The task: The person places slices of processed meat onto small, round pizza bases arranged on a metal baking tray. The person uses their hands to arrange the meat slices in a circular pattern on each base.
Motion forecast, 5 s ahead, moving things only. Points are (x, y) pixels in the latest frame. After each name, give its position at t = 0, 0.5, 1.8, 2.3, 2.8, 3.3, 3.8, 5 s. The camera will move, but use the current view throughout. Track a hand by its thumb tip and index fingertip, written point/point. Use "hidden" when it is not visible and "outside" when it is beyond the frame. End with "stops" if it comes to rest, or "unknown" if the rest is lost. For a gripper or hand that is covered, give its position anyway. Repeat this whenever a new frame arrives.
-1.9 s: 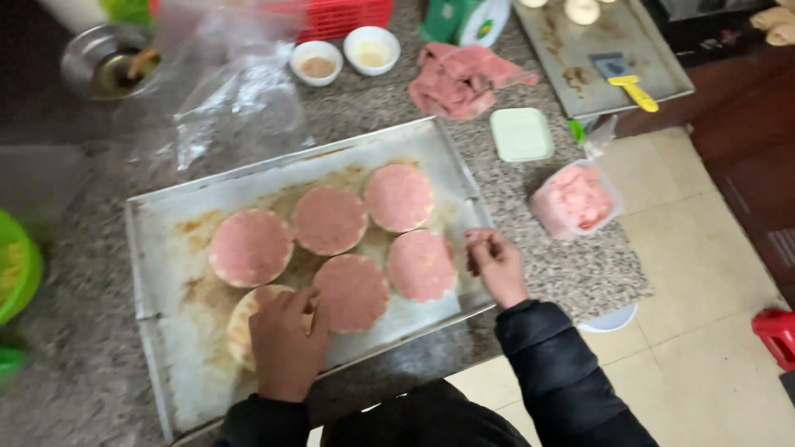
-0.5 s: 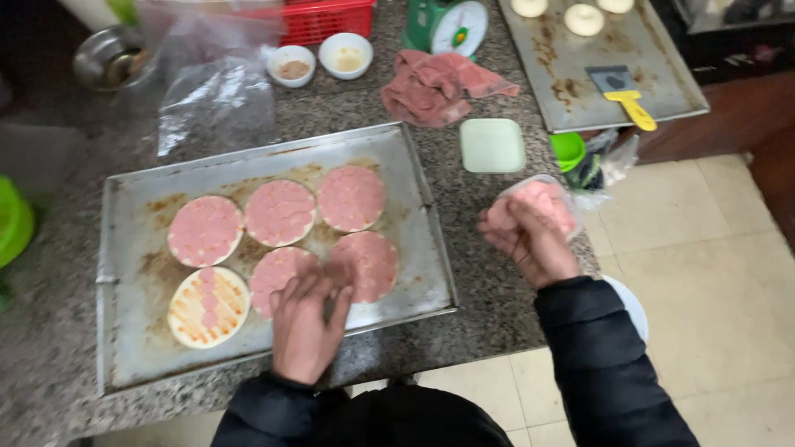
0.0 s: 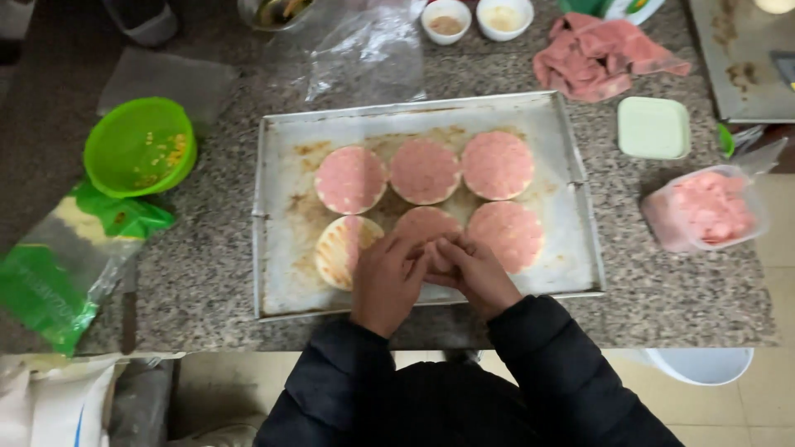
handful of pink meat slices: (437, 257) (376, 281) (378, 263) (371, 260) (368, 249) (397, 240) (384, 236) (364, 236)
round pink meat slice: hidden hidden hidden (349, 258) (317, 241) (332, 230) stops
left hand: (429, 253)/(426, 243) (358, 278)/(350, 277) (343, 270)/(337, 282) (355, 256)/(352, 253) (324, 236)/(322, 239) (337, 226)/(330, 233) (338, 225)/(328, 234) (325, 236)/(323, 238)
right hand: (437, 239)/(429, 242) (371, 264)/(368, 271) (382, 244)/(372, 253) (372, 246)/(365, 257) (371, 233)/(365, 245) (393, 232)/(391, 235) (380, 229)/(381, 231) (365, 227)/(365, 231)

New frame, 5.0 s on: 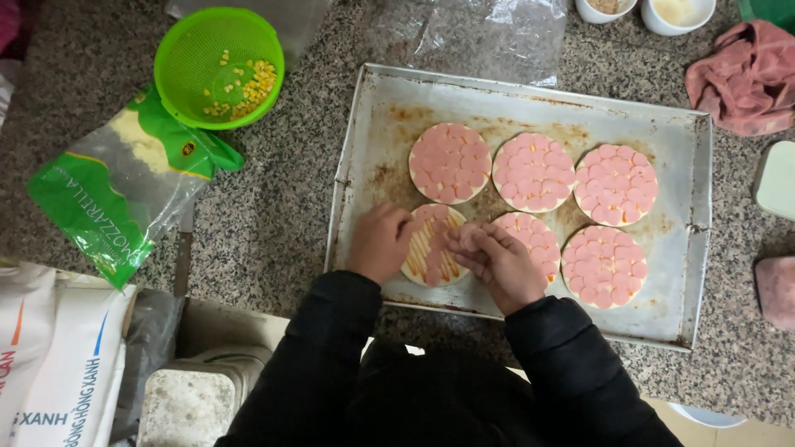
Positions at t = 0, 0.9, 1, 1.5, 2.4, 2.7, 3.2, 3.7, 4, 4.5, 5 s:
handful of pink meat slices: (468, 238) (464, 237) (462, 236) (455, 245) (438, 273) (446, 266) (457, 260) (452, 259) (449, 260) (439, 272) (460, 265)
round pink meat slice: hidden hidden hidden (438, 243) (416, 272) (386, 246) (403, 233) stops
left hand: (415, 222)/(410, 222) (413, 215)/(401, 223) (412, 219)/(400, 224) (446, 242)/(444, 236) (428, 273)/(423, 278) (393, 244)/(384, 245) (406, 238)/(396, 242) (407, 238)/(391, 241) (408, 234)/(390, 241) (412, 254)/(406, 257) (403, 252)/(394, 259)
right hand: (471, 229)/(471, 233) (468, 231)/(469, 233) (467, 232)/(466, 231) (460, 234)/(456, 232) (427, 270)/(426, 267) (442, 265)/(440, 259) (451, 262)/(448, 255) (452, 259)/(449, 253) (448, 257)/(442, 252) (431, 269)/(427, 258) (459, 263)/(457, 252)

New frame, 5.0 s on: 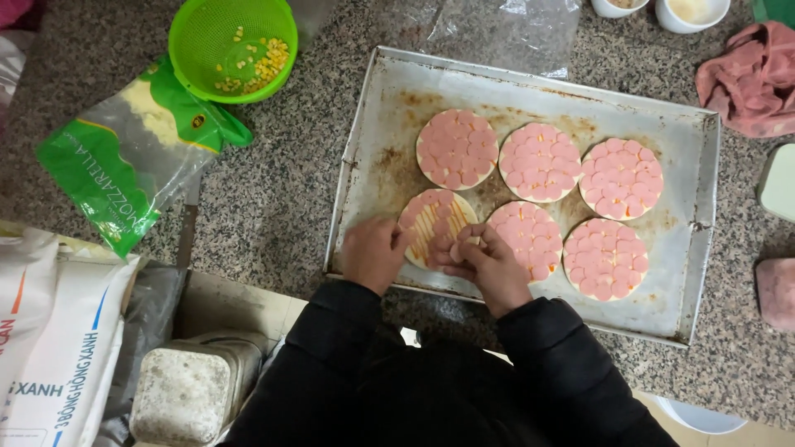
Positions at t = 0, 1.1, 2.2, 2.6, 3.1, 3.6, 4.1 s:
handful of pink meat slices: (462, 250) (450, 247) (457, 248) (442, 263) hidden hidden hidden
round pink meat slice: hidden (440, 241) (409, 248) (410, 246) (411, 244) (411, 244) hidden
left hand: (407, 234)/(396, 241) (448, 239)/(437, 244) (408, 246)/(397, 260) (431, 255)/(425, 260) (427, 257)/(420, 264) (429, 253)/(410, 264) (491, 285)/(497, 278)
right hand: (462, 248)/(459, 237) (452, 234)/(442, 219) (458, 244)/(454, 241) (446, 256)/(439, 253) (441, 277)/(436, 266) (438, 280)/(436, 265) (485, 230)/(457, 227)

